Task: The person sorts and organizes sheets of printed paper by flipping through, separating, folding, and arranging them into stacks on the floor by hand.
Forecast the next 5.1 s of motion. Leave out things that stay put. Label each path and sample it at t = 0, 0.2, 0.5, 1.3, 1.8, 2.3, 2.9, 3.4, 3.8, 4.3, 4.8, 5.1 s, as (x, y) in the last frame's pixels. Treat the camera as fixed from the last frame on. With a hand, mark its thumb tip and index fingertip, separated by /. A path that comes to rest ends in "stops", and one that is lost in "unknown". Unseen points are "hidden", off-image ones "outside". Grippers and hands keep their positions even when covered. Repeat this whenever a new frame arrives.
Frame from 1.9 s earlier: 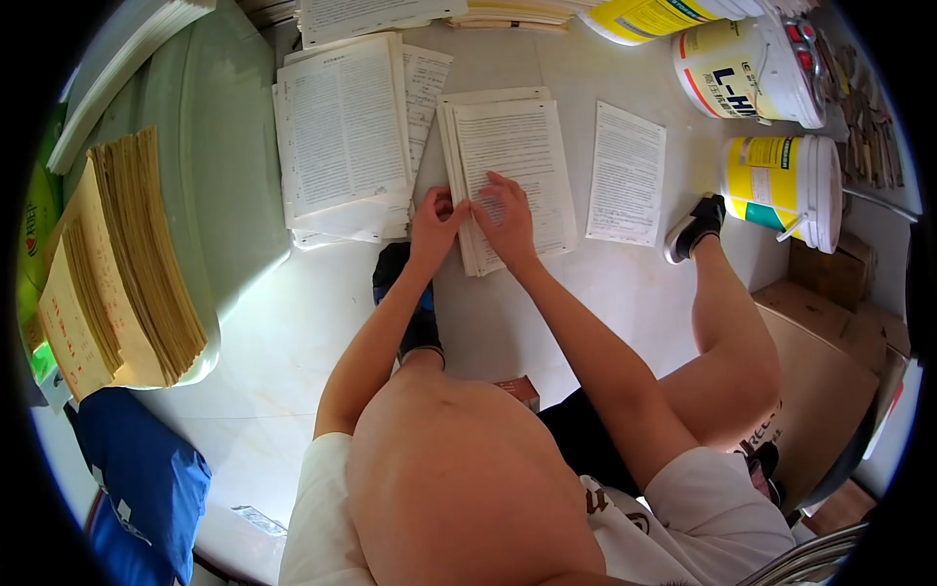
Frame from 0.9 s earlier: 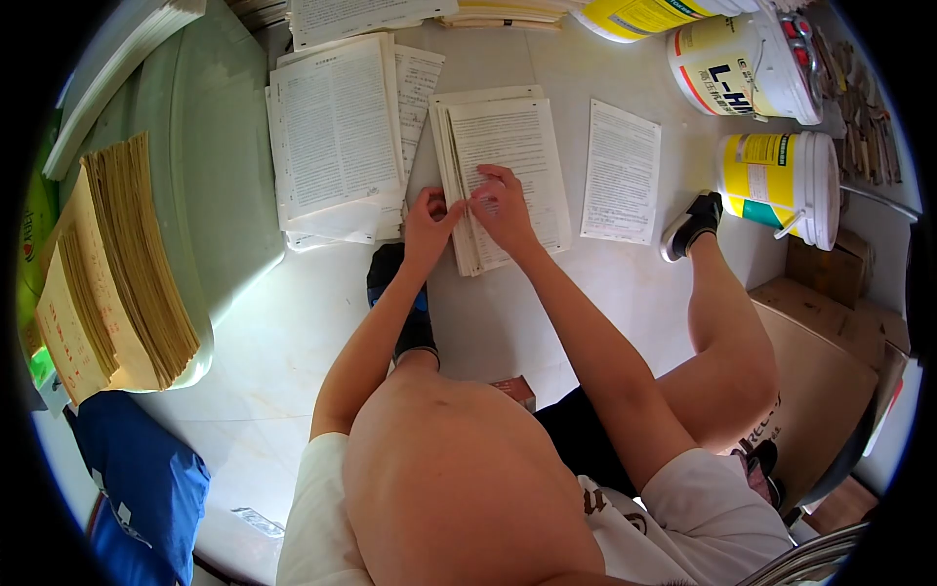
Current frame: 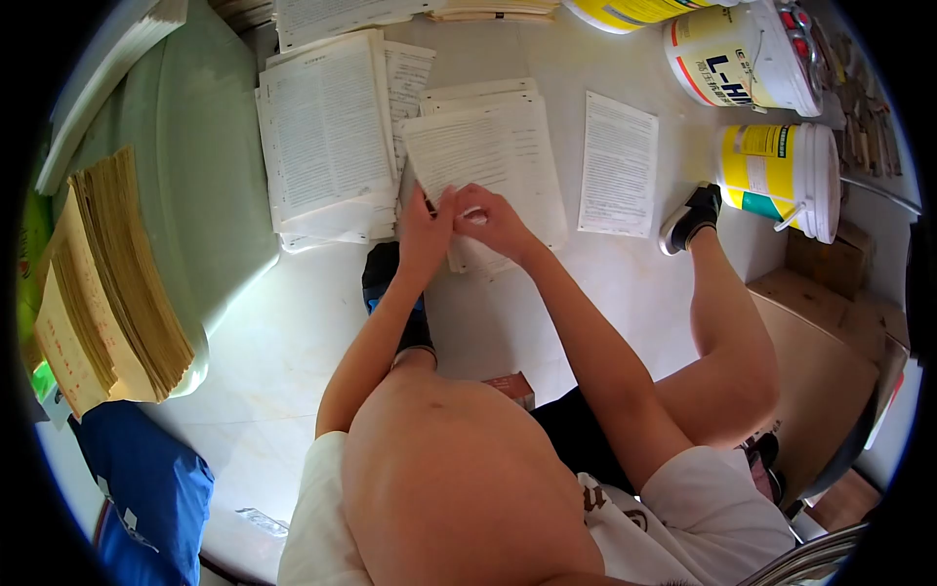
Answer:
folded printed sheet with dense text: (476, 183) (452, 196) (444, 201) (448, 202) (433, 204) (389, 217) (401, 226) (406, 239) (403, 239) (403, 239) (408, 245) (409, 245)
folded printed sheet with red notes: hidden hidden hidden hidden (489, 198) (454, 198) (455, 201) (454, 198) (451, 202) stops
left hand: (445, 192)/(441, 178) (416, 195)/(413, 182) (405, 202)/(412, 191) (490, 193)/(464, 196) (428, 183)/(420, 186) (320, 213)/(325, 223) (385, 225)/(369, 210) (410, 245)/(390, 235) (389, 224)/(387, 234) (408, 235)/(397, 226) (411, 230)/(406, 225) (411, 229)/(407, 227)
right hand: (455, 213)/(455, 208) (483, 185)/(489, 169) (503, 163)/(499, 160) (492, 165)/(488, 172) (508, 155)/(514, 157) (560, 156)/(564, 151) (381, 214)/(390, 210) (382, 222)/(400, 219) (387, 217)/(398, 217) (394, 221)/(411, 221) (409, 210)/(415, 210) (411, 211)/(416, 209)

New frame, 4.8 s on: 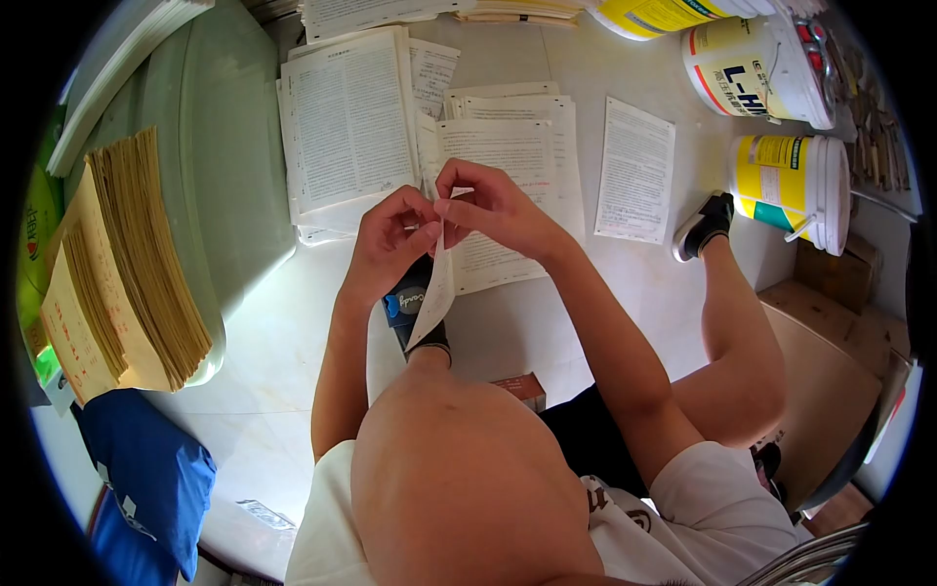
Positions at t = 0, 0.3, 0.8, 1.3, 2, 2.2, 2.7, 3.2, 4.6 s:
folded printed sheet with dense text: (436, 242) (437, 242) (427, 228) (470, 193) (487, 165) (495, 161) (466, 167) (428, 140) (502, 178)
folded printed sheet with red notes: (476, 205) (478, 205) (477, 207) (588, 170) (755, 194) (770, 212) (607, 165) (502, 170) (663, 188)
left hand: (439, 227)/(433, 222) (438, 227)/(434, 224) (435, 222)/(428, 222) (437, 221)/(435, 223) (432, 188)/(428, 187) (516, 167)/(513, 154) (442, 185)/(421, 157) (448, 189)/(447, 181) (489, 234)/(496, 224)
right hand: (438, 208)/(444, 207) (440, 208)/(444, 207) (436, 212)/(440, 196) (654, 140)/(663, 134) (834, 213)/(838, 213) (840, 208)/(845, 199) (638, 124)/(636, 108) (546, 146)/(568, 130) (629, 194)/(643, 176)

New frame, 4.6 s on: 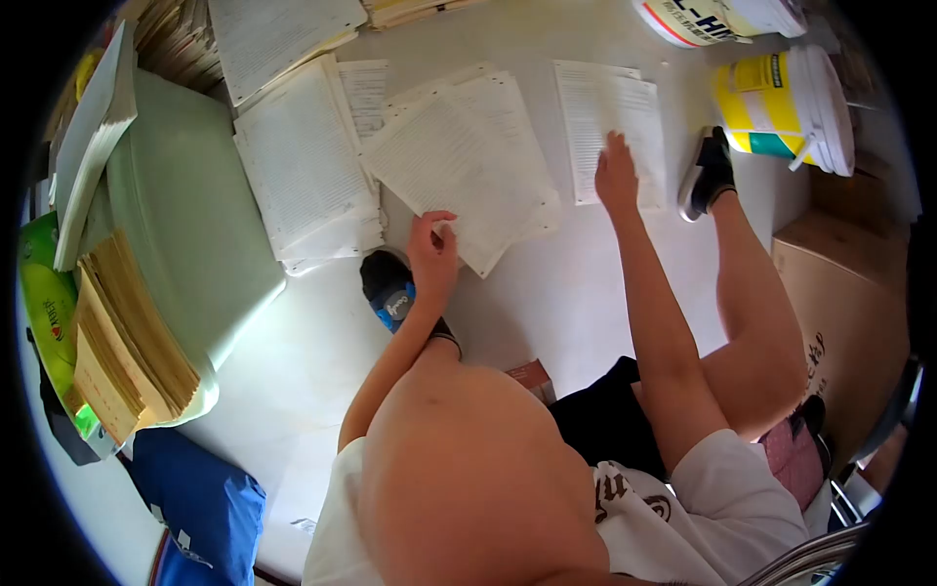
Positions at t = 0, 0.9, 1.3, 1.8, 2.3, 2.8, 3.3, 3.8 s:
folded printed sheet with dense text: (447, 173) (419, 164) (428, 166) (450, 169) (458, 167) (433, 158) (609, 61) (577, 118)
folded printed sheet with red notes: (627, 139) (614, 140) (614, 140) (620, 140) (585, 125) (542, 132) stops
white printed sheet: (589, 129) (589, 129) (589, 129) (575, 117) (540, 106) (459, 104) stops
left hand: (448, 230)/(451, 219) (401, 200)/(382, 173) (407, 208)/(403, 187) (419, 220)/(423, 209) (432, 213)/(434, 201) (390, 192)/(388, 178) (436, 215)/(415, 193) (438, 213)/(416, 188)
right hand: (598, 155)/(610, 132) (442, 246)/(421, 183) (479, 238)/(466, 182) (584, 178)/(592, 154) (561, 161)/(567, 157) (457, 243)/(424, 193) (635, 112)/(640, 96) (565, 195)/(565, 160)

